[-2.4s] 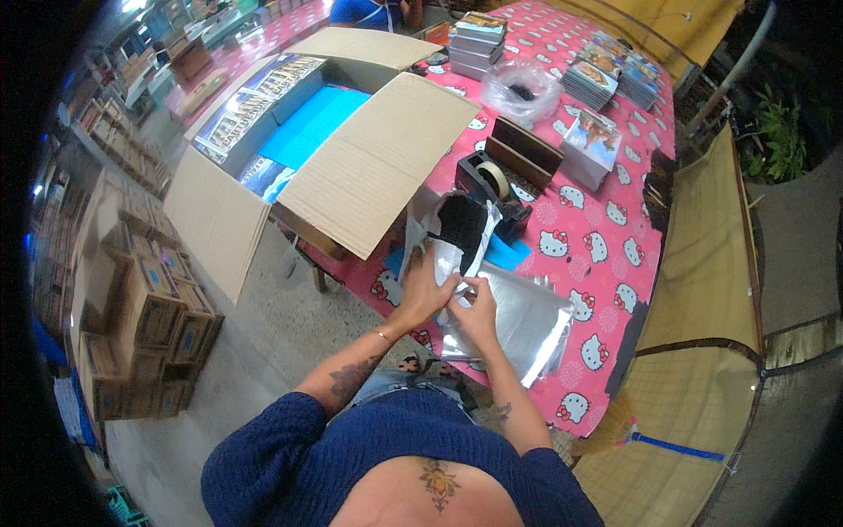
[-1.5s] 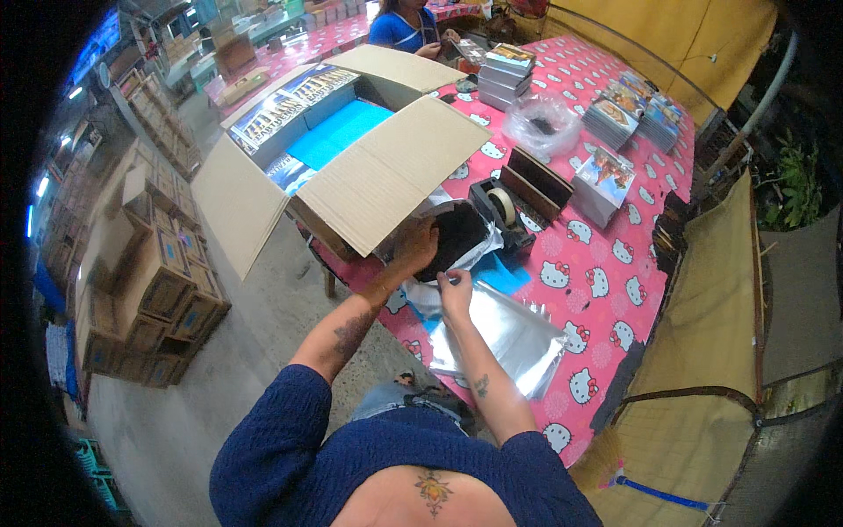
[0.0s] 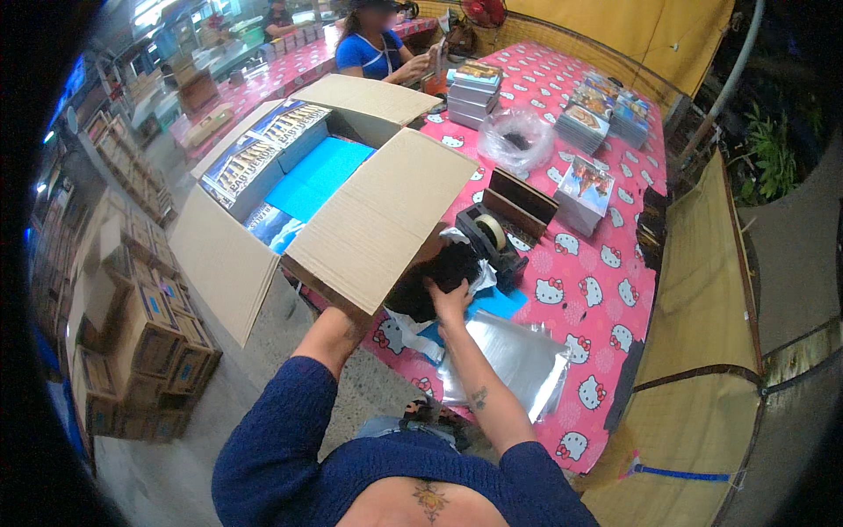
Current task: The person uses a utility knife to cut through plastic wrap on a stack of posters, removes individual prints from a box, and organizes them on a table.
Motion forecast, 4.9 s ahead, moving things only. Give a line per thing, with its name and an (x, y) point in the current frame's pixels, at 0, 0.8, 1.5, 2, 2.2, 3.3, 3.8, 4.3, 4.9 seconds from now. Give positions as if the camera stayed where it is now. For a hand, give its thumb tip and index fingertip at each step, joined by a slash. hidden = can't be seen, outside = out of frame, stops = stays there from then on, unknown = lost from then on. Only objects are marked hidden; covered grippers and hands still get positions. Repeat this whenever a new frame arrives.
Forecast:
right hand: (425, 282)/(465, 282) (448, 274)/(462, 273) (449, 276)/(451, 271) (452, 280)/(453, 273) (444, 280)/(450, 272) (456, 216)/(455, 213) (490, 288)/(491, 290) (469, 284)/(452, 283) (464, 290)/(466, 286)

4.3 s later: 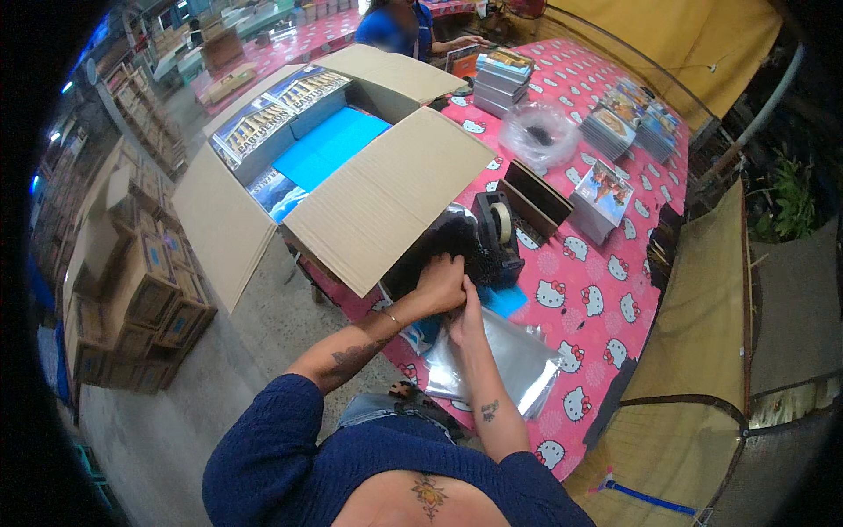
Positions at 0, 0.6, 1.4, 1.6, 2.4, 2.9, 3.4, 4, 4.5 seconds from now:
bundle of black spiral binding coils: (477, 270) (470, 283) (481, 316) (477, 339) (564, 471) (630, 515) (660, 408) (638, 364) (574, 309)
blue-handled pliers: hidden hidden hidden hidden (413, 380) (554, 408) (583, 363) stops
left hand: (460, 285)/(455, 261) (449, 295)/(457, 263) (372, 279)/(372, 266) (381, 273)/(385, 263) (395, 371)/(403, 362) (547, 411)/(547, 410) (577, 365)/(573, 351) (621, 346)/(622, 344) (570, 305)/(549, 284)
right hand: (467, 274)/(450, 271) (461, 280)/(464, 276) (503, 299)/(496, 291) (502, 323)/(495, 313) (578, 467)/(579, 457) (620, 510)/(632, 499) (644, 416)/(658, 402) (635, 385)/(638, 364) (667, 282)/(666, 279)

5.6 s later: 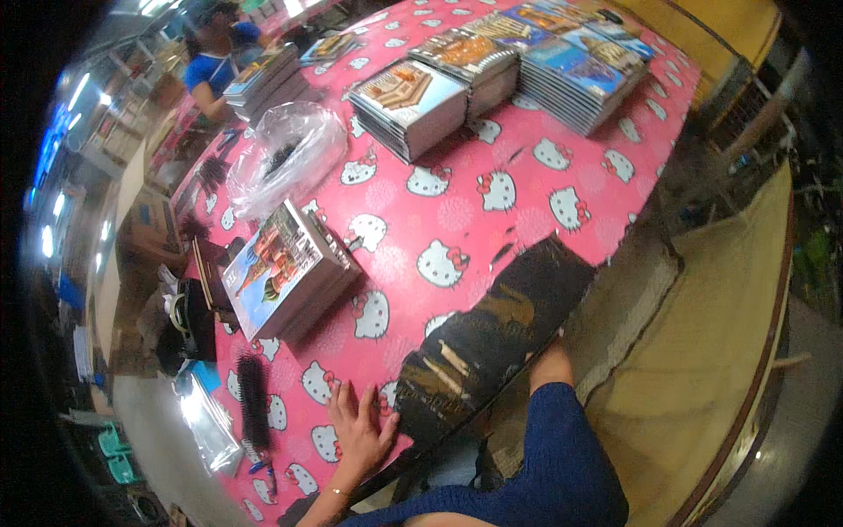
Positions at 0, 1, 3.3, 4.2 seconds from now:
left hand: (394, 421)/(370, 392) (406, 404)/(378, 377) unknown
right hand: (545, 297)/(540, 300) (543, 409)/(570, 391) unknown

